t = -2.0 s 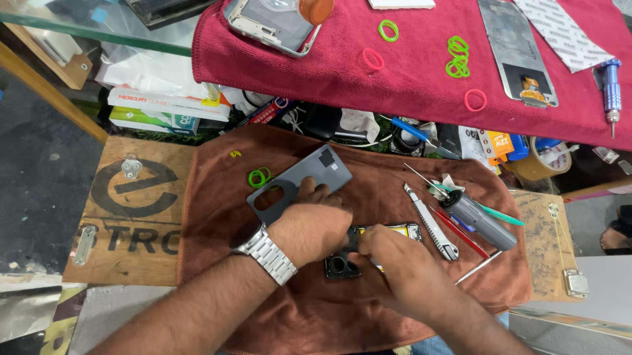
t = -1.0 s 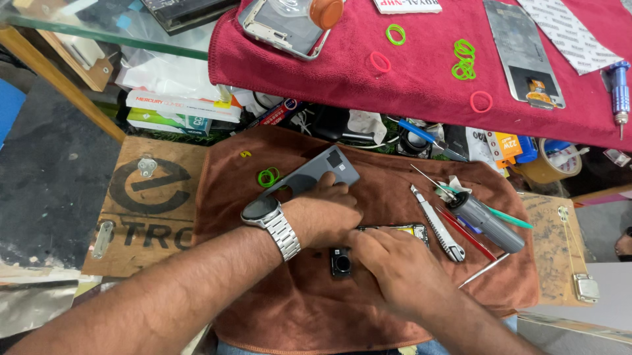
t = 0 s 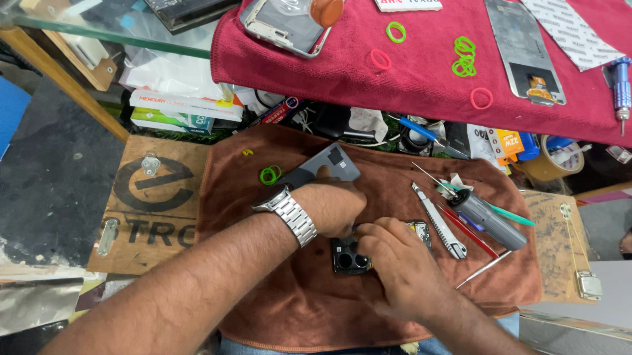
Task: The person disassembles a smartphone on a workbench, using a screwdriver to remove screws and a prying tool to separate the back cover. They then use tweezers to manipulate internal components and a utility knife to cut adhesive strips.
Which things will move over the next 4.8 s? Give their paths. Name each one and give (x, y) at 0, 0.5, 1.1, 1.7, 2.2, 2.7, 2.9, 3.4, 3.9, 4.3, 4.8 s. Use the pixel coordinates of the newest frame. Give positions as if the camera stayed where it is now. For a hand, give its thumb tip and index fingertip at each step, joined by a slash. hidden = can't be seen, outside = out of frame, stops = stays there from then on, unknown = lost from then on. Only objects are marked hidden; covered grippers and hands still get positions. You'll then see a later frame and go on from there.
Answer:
grey precision screwdriver: hidden (397, 232) (401, 215) (376, 221) (374, 221) (367, 221) (370, 219) (378, 216) (392, 222) (394, 228) (399, 232)
left hand: (343, 234)/(341, 217) (347, 240)/(342, 220) (340, 221)/(339, 215) (337, 242)/(338, 224) (339, 243)/(341, 227) (337, 245)/(337, 217) (340, 244)/(340, 215) (344, 241)/(346, 221) (339, 225)/(342, 225) (352, 234)/(350, 209) (354, 233)/(352, 221)
right hand: (361, 278)/(358, 245) (405, 253)/(405, 224) (399, 218)/(420, 207) (373, 226)/(385, 214) (371, 227)/(384, 215) (355, 233)/(362, 213) (371, 248)/(364, 214) (392, 240)/(388, 211) (392, 234)/(402, 216) (393, 238)/(406, 221) (395, 240)/(410, 226)

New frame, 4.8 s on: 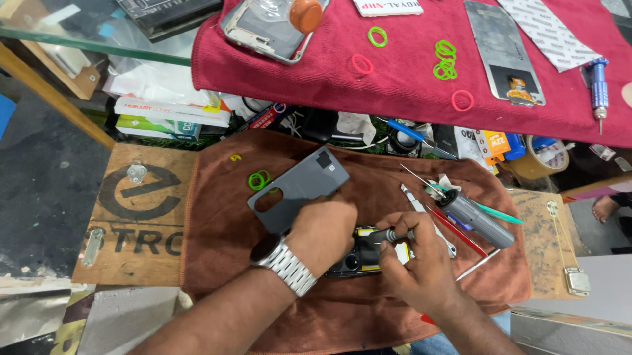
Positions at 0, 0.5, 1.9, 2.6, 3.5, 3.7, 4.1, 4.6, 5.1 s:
grey precision screwdriver: (389, 236) (355, 230) hidden (353, 255) (396, 261) (414, 264) (451, 230) stops
thin metal prying tool: (478, 264) (478, 264) (478, 264) (478, 264) (478, 264) (478, 264) (478, 264) (478, 264) (476, 282)
left hand: (345, 237)/(343, 225) (297, 196)/(300, 180) (313, 241)/(323, 221) (325, 246)/(320, 239) (329, 239)/(317, 227) (324, 235)/(317, 226) (321, 235)/(315, 232) (330, 240)/(313, 238) (318, 223)/(324, 211)
right hand: (386, 243)/(400, 230) (352, 237)/(366, 227) (360, 254)/(342, 228) (354, 266)/(365, 255) (388, 269)/(401, 258) (412, 273)/(427, 264) (444, 230)/(453, 231) (475, 244)/(485, 244) (493, 283)/(486, 267)

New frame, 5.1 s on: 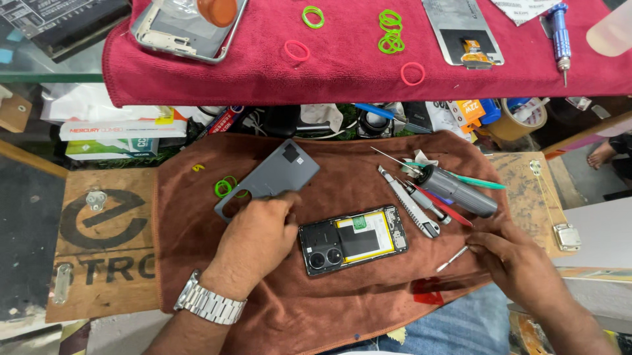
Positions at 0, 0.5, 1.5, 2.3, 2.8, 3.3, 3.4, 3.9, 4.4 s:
grey precision screwdriver: (425, 202) (425, 202) (425, 202) (425, 202) (425, 202) (425, 202) (425, 202) (470, 209) (375, 225)
thin metal prying tool: (458, 254) (389, 272) (369, 277) (364, 271) hidden hidden hidden hidden (469, 233)
black camera lens cover: (325, 258) (325, 258) (325, 258) (331, 255) (320, 261) (300, 277) (301, 278) (273, 226) (266, 202)
left hand: (291, 220)/(297, 206) (299, 230)/(290, 234) (313, 275)/(335, 232) (321, 271)/(336, 239) (315, 282)/(327, 241) (294, 282)/(290, 274) (291, 284)/(290, 275) (276, 235)/(265, 230) (278, 231)/(265, 208)
right hand: (478, 251)/(469, 236) (417, 292)/(413, 277) (387, 295)/(381, 276) (381, 284)/(374, 268) (433, 248)/(436, 240) (448, 232)/(450, 213) (441, 230)/(447, 213) (486, 197)/(486, 193) (358, 234)/(389, 195)

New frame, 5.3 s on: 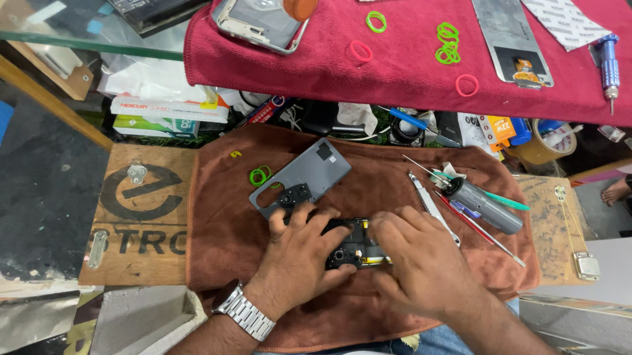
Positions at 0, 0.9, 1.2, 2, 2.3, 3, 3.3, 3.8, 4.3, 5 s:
grey precision screwdriver: hidden (401, 241) (401, 257) hidden hidden (370, 261) (383, 263) (432, 260) (444, 271) (386, 252)
left hand: (352, 273)/(346, 231) (350, 256)/(354, 242) (349, 235)/(347, 239) (361, 250)/(350, 242) (362, 243)/(354, 234) (326, 198)/(332, 186) (348, 269)/(354, 248) (357, 255)/(356, 259) (359, 269)/(355, 266) (293, 188)/(291, 178)
right hand: (380, 271)/(374, 234) (389, 248)/(405, 236) (395, 260)/(410, 253) (371, 278)/(381, 271) (380, 276)/(386, 260) (377, 292)/(375, 265) (401, 289)/(393, 267) (445, 285)/(446, 261) (449, 293)/(457, 271) (380, 260)/(399, 253)

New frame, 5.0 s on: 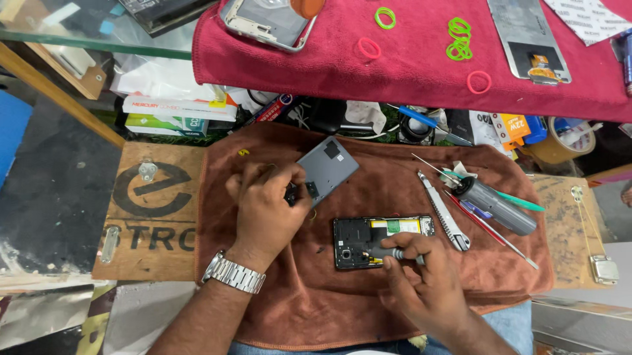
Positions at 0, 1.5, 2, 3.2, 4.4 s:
grey precision screwdriver: (395, 253) hidden (382, 249) (372, 268) (363, 266)
left hand: (302, 188)/(300, 178) (332, 238)/(337, 234) (337, 256)/(341, 243) (359, 254)/(346, 241) (358, 275)/(361, 254)
right hand: (389, 261)/(408, 254) (373, 275)/(364, 244) (394, 269)/(386, 246) (371, 284)/(380, 280) (387, 297)/(370, 270)

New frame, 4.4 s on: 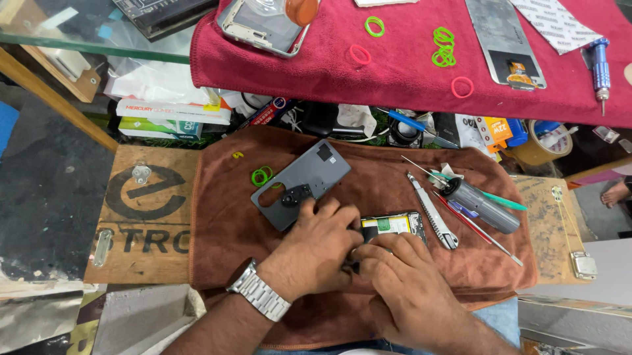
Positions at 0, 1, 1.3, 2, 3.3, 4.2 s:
grey precision screwdriver: (355, 266) (405, 262) (404, 267) (393, 268) hidden (350, 266)
left hand: (350, 275)/(353, 255) (352, 277)/(344, 259) (346, 267)/(341, 265) (350, 237)/(342, 226) (316, 230)/(325, 220) (330, 276)/(326, 262)
right hand: (379, 296)/(363, 270) (416, 280)/(418, 264) (414, 286)/(418, 273) (389, 277)/(405, 271) (361, 301)/(347, 266) (375, 289)/(355, 257)

